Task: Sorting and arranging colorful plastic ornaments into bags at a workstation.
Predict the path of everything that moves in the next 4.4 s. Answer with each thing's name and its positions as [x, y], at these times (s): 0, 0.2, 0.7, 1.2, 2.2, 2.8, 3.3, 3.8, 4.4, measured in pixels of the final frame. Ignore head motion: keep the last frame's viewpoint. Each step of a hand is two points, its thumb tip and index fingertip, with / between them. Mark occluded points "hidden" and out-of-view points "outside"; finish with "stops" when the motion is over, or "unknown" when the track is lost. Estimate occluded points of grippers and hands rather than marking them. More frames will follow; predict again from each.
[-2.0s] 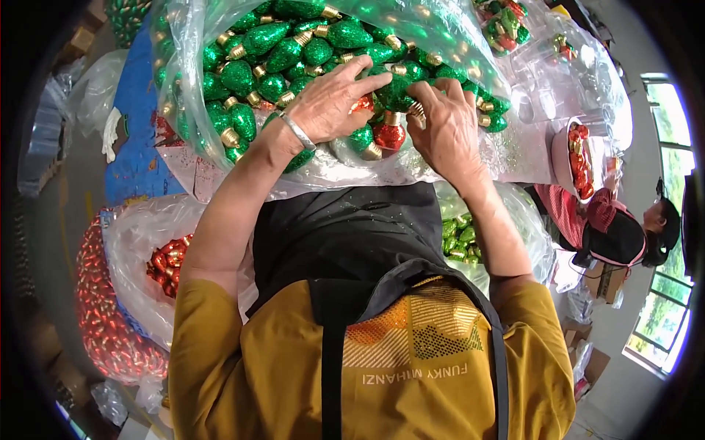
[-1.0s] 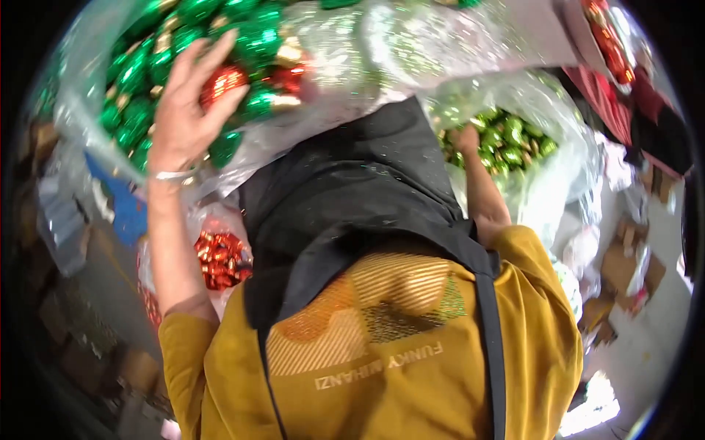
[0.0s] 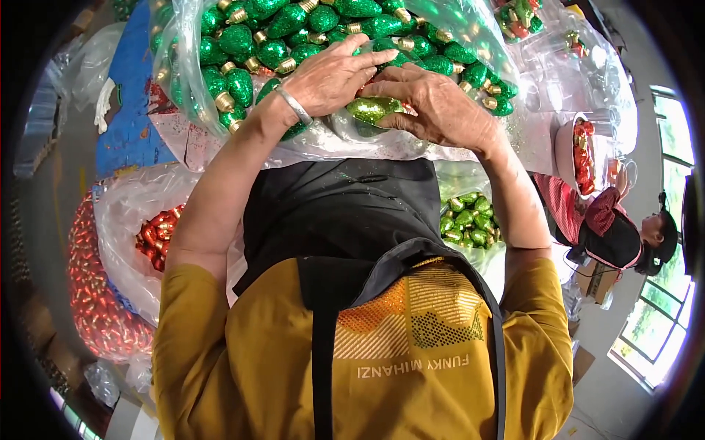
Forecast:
clear plastic cup: [369, 115] [366, 119] [382, 116] [385, 120] [567, 60] [527, 16] outside stops
lime glitter bulb ornament: [372, 109] [376, 115] [397, 103] [394, 110] [564, 64] outside outside outside hidden
green glitter bulb ornament: hidden hidden [406, 71] [409, 76] [590, 56] [545, 20] outside outside hidden
red glitter bulb ornament: hidden hidden [366, 94] [362, 91] [534, 24] outside outside hidden hidden
left hand: [368, 70]/[394, 51] [370, 75]/[396, 57] [377, 75]/[401, 57] [377, 78]/[402, 59] [326, 92]/[333, 74] [318, 65]/[321, 58] [357, 40]/[359, 24] [316, 77]/[319, 60] [213, 194]/[209, 195]
right hand: [386, 122]/[365, 90] [388, 123]/[372, 93] [429, 102]/[429, 74] [418, 118]/[419, 100] [559, 93]/[570, 86] [518, 25]/[526, 25] [547, 17]/[551, 18] [529, 25]/[539, 18] [434, 128]/[422, 103]

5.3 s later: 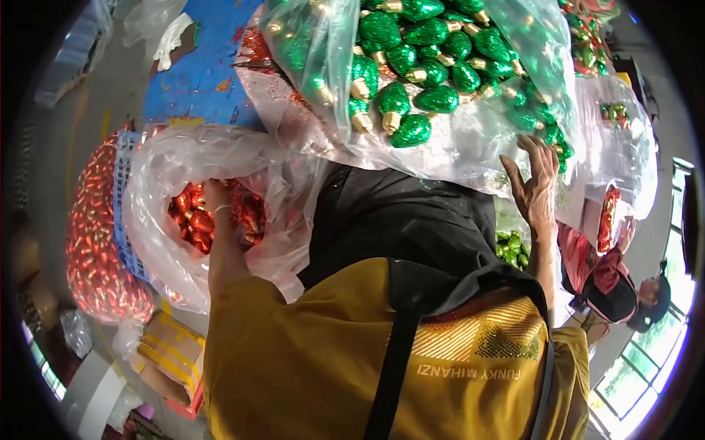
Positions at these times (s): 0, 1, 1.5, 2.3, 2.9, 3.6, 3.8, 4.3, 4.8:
clear plastic cup: [490, 148] [508, 146] [498, 150] [496, 144] [498, 144] [499, 153] [495, 153] [508, 161] [505, 147]
red glitter bulb ornament: hidden [460, 93] [539, 175] stops
green glitter bulb ornament: hidden [496, 55] [518, 113] [495, 144] [495, 144] hidden hidden hidden hidden
lime glitter bulb ornament: hidden hidden hidden hidden [565, 231] [514, 150] [507, 154] [512, 159] [512, 159]
left hand: [219, 178]/[211, 179] [508, 85]/[499, 34] [524, 132]/[533, 106] [421, 141]/[426, 125] [492, 154]/[511, 142] [487, 146]/[506, 146] [482, 145]/[503, 148] [485, 152]/[509, 154] [487, 132]/[504, 130]
right hand: [507, 158]/[522, 136] [525, 170]/[524, 159] [529, 169]/[527, 160] [462, 250]/[469, 247] [568, 230]/[578, 222] [501, 141]/[508, 124] [493, 150]/[497, 136] [494, 146]/[491, 133] [476, 121]/[472, 114]

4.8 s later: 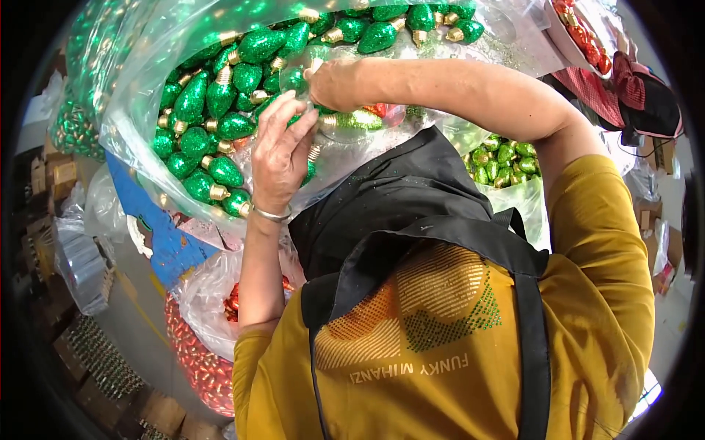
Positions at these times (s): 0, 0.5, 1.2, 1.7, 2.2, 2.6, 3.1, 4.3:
clear plastic cup: [350, 110] [352, 106] [352, 104] [344, 110] [330, 157] stops
green glitter bulb ornament: hidden hidden [340, 94] [335, 93] [315, 139] stops
left hand: [313, 127]/[316, 114] [313, 109]/[315, 99] [319, 101]/[322, 91] [313, 112]/[319, 105] [276, 154]/[290, 142] [239, 207]/[237, 197] [281, 170]/[260, 150] [260, 209]/[213, 199]
right hand: [333, 98]/[327, 94] [324, 91]/[321, 88] [365, 77]/[361, 71] [373, 89]/[368, 85] [506, 109]/[506, 116] [483, 156]/[491, 142] [466, 174]/[468, 172] [429, 60]/[434, 43]

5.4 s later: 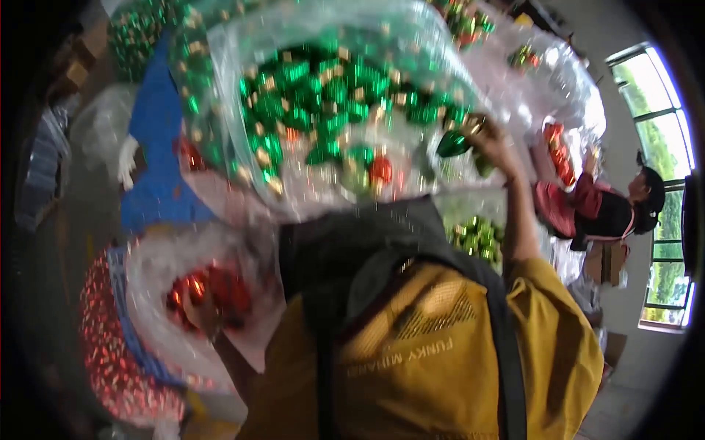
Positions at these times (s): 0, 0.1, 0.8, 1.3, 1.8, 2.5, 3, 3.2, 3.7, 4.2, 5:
clear plastic cup: [368, 170] [368, 170] [370, 179] [358, 182] [356, 183] [346, 186] [350, 185] stops
green glitter bulb ornament: [454, 143] [457, 181] [405, 208] [403, 210] [371, 168] [353, 178] [355, 185] stops
lime glitter bulb ornament: [484, 161] [492, 180] hidden hidden [408, 163] hidden hidden hidden hidden [374, 149] [363, 179]
red glitter bulb ornament: [195, 288] [185, 282] [371, 151] [343, 135] hidden hidden hidden hidden hidden hidden [347, 155]
left hand: [206, 286]/[187, 282] [197, 275]/[173, 269] [371, 162]/[368, 143] [335, 161]/[344, 147] [345, 146]/[347, 145] [347, 150]/[349, 148] [354, 146]/[354, 144] [352, 148]/[352, 145] [351, 156]/[353, 144] [353, 180]/[346, 158] [337, 200]/[341, 183]
right hand: [465, 138]/[465, 118] [464, 159]/[457, 123] [412, 197]/[399, 180] [402, 200]/[388, 176] [375, 155]/[372, 138] [380, 164]/[378, 158] [383, 168]/[376, 161] [385, 169]/[378, 161] [381, 175]/[380, 164] [357, 97]/[359, 108] [359, 166]/[352, 155]

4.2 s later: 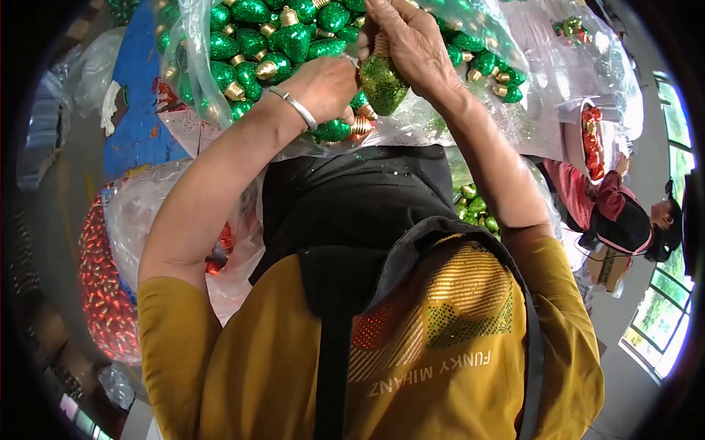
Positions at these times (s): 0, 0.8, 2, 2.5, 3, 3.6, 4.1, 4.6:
clear plastic cup: [347, 121] [348, 121] [348, 123] [358, 126] [360, 116] [387, 114] [383, 96] [383, 96]
lime glitter bulb ornament: [382, 82] [365, 116] [365, 116] [365, 116] [365, 116] [393, 105] [395, 97] [395, 97]
red glitter bulb ornament: hidden [346, 86] [342, 84] [345, 104] [354, 95] [367, 85] [379, 77] [379, 77]
left hand: [351, 116]/[346, 89] [326, 138]/[334, 119] [324, 124]/[335, 97] [323, 110]/[332, 100] [331, 116]/[347, 82] [376, 111]/[406, 82] [213, 115]/[213, 94] [228, 208]/[224, 212]
right hand: [361, 15]/[365, 30] [355, 101]/[350, 86] [368, 98]/[363, 90] [359, 90]/[357, 87] [377, 83]/[370, 79] [404, 149]/[399, 125] [485, 148]/[490, 135] [452, 240]/[454, 242]

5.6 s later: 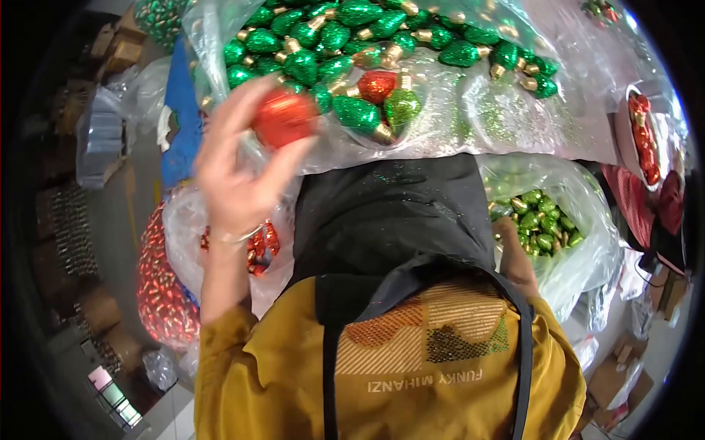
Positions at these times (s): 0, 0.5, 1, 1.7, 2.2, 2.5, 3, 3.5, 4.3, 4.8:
clear plastic cup: [377, 104] [377, 104] [377, 104] [377, 113] [376, 112] [375, 109] [362, 108] [363, 104] [370, 100] [383, 102]
green glitter bulb ornament: [358, 114] [358, 114] [358, 114] [358, 114] [348, 107] [342, 103] hidden hidden hidden hidden
red glitter bulb ornament: [284, 119] [396, 111] [394, 117] [391, 120] [390, 119] [389, 119] [366, 119] [362, 112] [376, 104] [392, 109]
lime glitter bulb ornament: hidden hidden hidden [363, 73] [355, 76] [357, 59] [335, 87] [335, 76] stops
green glitter bulb ornament: hidden hidden hidden hidden hidden hidden hidden hidden [361, 53] [372, 68]
left hand: [296, 140]/[262, 88] [388, 142]/[394, 90] [369, 142]/[382, 109] [363, 145]/[374, 119] [358, 140]/[372, 117] [358, 140]/[373, 116] [362, 138]/[368, 112] [369, 125]/[352, 88] [373, 129]/[353, 91] [385, 134]/[368, 93]
right hand: [486, 225]/[493, 226] [491, 234]/[497, 229] [495, 238]/[502, 228] [364, 84]/[391, 48] [361, 74]/[375, 55] [370, 70]/[350, 40] [349, 100]/[322, 80] [350, 81]/[329, 68] [362, 67]/[370, 25] [381, 69]/[382, 53]

